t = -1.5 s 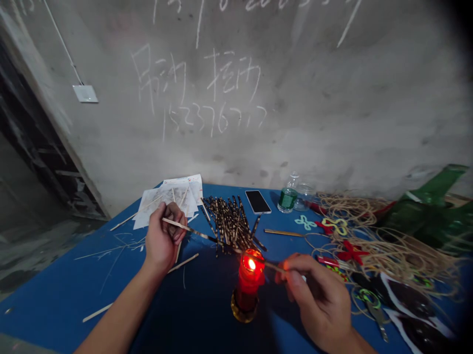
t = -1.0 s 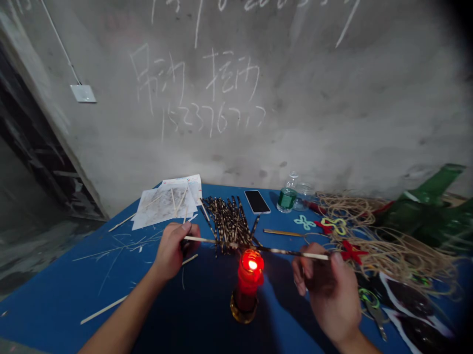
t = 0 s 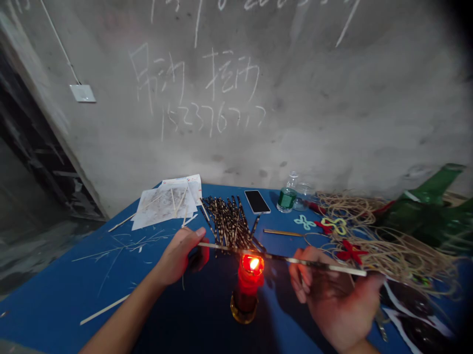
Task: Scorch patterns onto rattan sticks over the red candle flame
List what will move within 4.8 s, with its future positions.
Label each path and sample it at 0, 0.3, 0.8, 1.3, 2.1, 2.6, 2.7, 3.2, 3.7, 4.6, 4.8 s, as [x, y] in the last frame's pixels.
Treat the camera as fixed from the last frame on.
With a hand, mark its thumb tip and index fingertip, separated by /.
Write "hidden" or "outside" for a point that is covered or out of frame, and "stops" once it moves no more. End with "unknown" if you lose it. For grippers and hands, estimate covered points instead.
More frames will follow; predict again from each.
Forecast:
long rattan stick with scorch marks: [277, 258] [281, 258] [240, 244] [216, 237] [212, 237] [213, 237] [214, 237] [217, 239] [225, 244] [262, 256] [264, 250]
left hand: [206, 226]/[202, 272] [208, 227]/[203, 272] [188, 204]/[183, 229] [186, 203]/[178, 221] [175, 204]/[167, 220] [176, 205]/[167, 220] [176, 205]/[167, 221] [181, 206]/[171, 224] [192, 209]/[185, 229] [207, 226]/[208, 244] [209, 229]/[208, 245]
right hand: [397, 277]/[310, 289] [407, 279]/[314, 290] [298, 267]/[291, 270] [286, 281]/[277, 283] [305, 259]/[284, 266] [309, 256]/[293, 281] [299, 254]/[293, 283] [265, 255]/[286, 281] [257, 279]/[274, 301] [255, 285]/[266, 307] [255, 285]/[267, 308]

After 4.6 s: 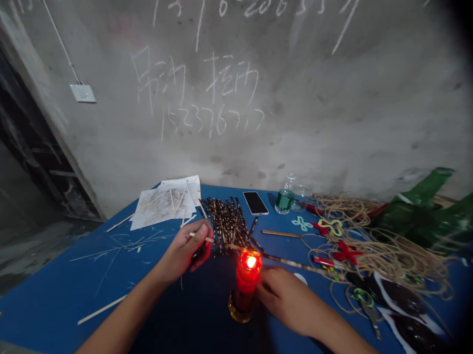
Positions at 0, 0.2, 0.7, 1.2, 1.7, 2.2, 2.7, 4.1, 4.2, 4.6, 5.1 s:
long rattan stick with scorch marks: [260, 255] [262, 249] [278, 284] [269, 266] [280, 268] [290, 272] [288, 276] [277, 258] [293, 263] [295, 272] [296, 280]
left hand: [207, 225]/[208, 243] [209, 228]/[208, 244] [217, 241]/[212, 245] [220, 246]/[216, 242] [225, 257]/[225, 249] [229, 266]/[229, 256] [231, 264]/[230, 254] [228, 259]/[229, 254] [231, 262]/[230, 255] [233, 265]/[230, 258] [231, 259]/[233, 257]
right hand: [253, 284]/[264, 305] [253, 284]/[265, 306] [256, 288]/[263, 309] [254, 284]/[256, 300] [254, 283]/[253, 300] [253, 283]/[253, 301] [254, 283]/[250, 295] unknown

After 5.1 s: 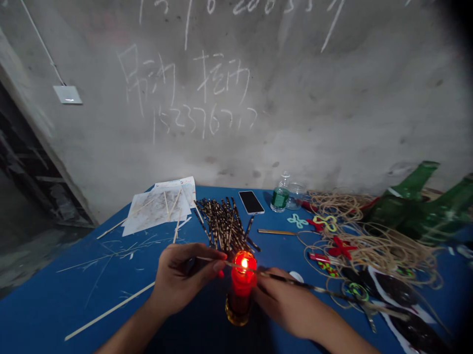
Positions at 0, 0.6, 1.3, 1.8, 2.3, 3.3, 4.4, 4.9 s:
long rattan stick with scorch marks: [290, 281] [296, 275] [303, 261] [315, 270] [287, 258] [281, 253] [290, 260] [293, 257]
left hand: [224, 263]/[226, 260] [221, 259]/[220, 268] [218, 259]/[215, 265] [214, 250]/[212, 269] [221, 262]/[215, 270] [224, 263]/[224, 274] [223, 264]/[225, 272] [221, 268]/[223, 270]
right hand: [253, 287]/[247, 295] [251, 286]/[249, 301] [249, 286]/[249, 306] [248, 285]/[249, 308] [251, 287]/[252, 306] [248, 286]/[250, 306] [271, 267]/[265, 264] [279, 255]/[271, 258]

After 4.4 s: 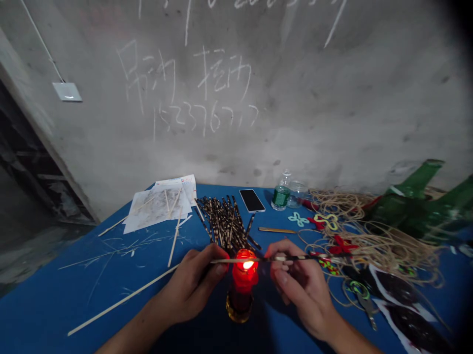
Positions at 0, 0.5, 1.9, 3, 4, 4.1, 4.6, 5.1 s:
long rattan stick with scorch marks: [292, 259] [295, 256] [305, 259] [310, 261] [317, 258] [319, 258] [310, 256] [307, 254]
left hand: [224, 262]/[226, 271] [222, 266]/[224, 268] [224, 264]/[226, 261] [224, 264]/[228, 262] [220, 261]/[228, 260] [219, 260]/[226, 259] [216, 256]/[221, 256] [214, 256]/[219, 255]
right hand: [273, 266]/[266, 263] [281, 253]/[273, 256] [286, 249]/[280, 254] [274, 257]/[269, 260] [282, 255]/[279, 257] [285, 253]/[282, 258] [282, 252]/[277, 259] [279, 250]/[275, 260]

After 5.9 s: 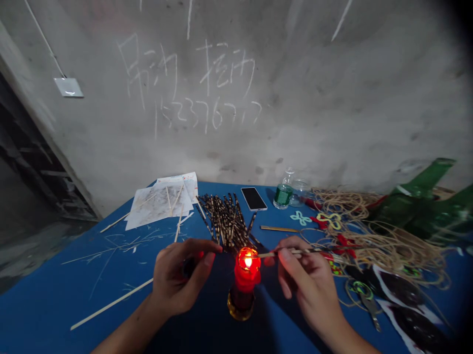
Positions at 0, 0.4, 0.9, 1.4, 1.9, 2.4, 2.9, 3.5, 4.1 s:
long rattan stick with scorch marks: [302, 252] [301, 250] [296, 252] [295, 254] [290, 257] [281, 258] [279, 259] [275, 260] [275, 261]
right hand: [280, 246]/[274, 257] [276, 246]/[272, 269] [275, 248]/[266, 265] [274, 249]/[266, 257] [280, 252]/[267, 259] [271, 254]/[263, 259] [269, 257]/[258, 259] [270, 261]/[258, 260] [267, 262]/[258, 260]

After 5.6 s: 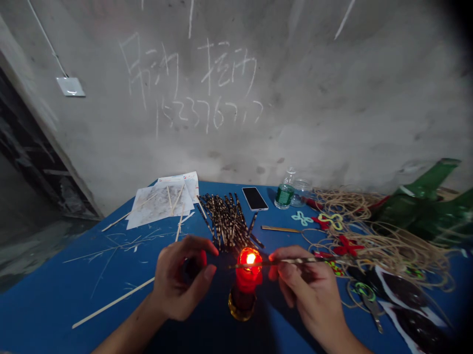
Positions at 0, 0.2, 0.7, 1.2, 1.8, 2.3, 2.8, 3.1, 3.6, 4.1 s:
long rattan stick with scorch marks: [285, 262] [283, 264] [277, 267] [258, 256] [257, 255] [257, 257] [256, 261] stops
left hand: [210, 263]/[213, 256] [221, 279]/[222, 263] [214, 264]/[218, 265] [188, 243]/[190, 250] [185, 233]/[181, 247] [188, 235]/[183, 249] [190, 232]/[190, 255] [191, 235]/[190, 254] [191, 245]/[191, 248] [198, 247]/[195, 251]
right hand: [276, 260]/[270, 262] [272, 263]/[271, 264] [271, 265]/[269, 266] [282, 259]/[275, 260] [286, 258]/[277, 280] [287, 253]/[277, 279] [290, 254]/[277, 270] [289, 253]/[278, 265] [289, 250]/[278, 268] [291, 253]/[279, 264]

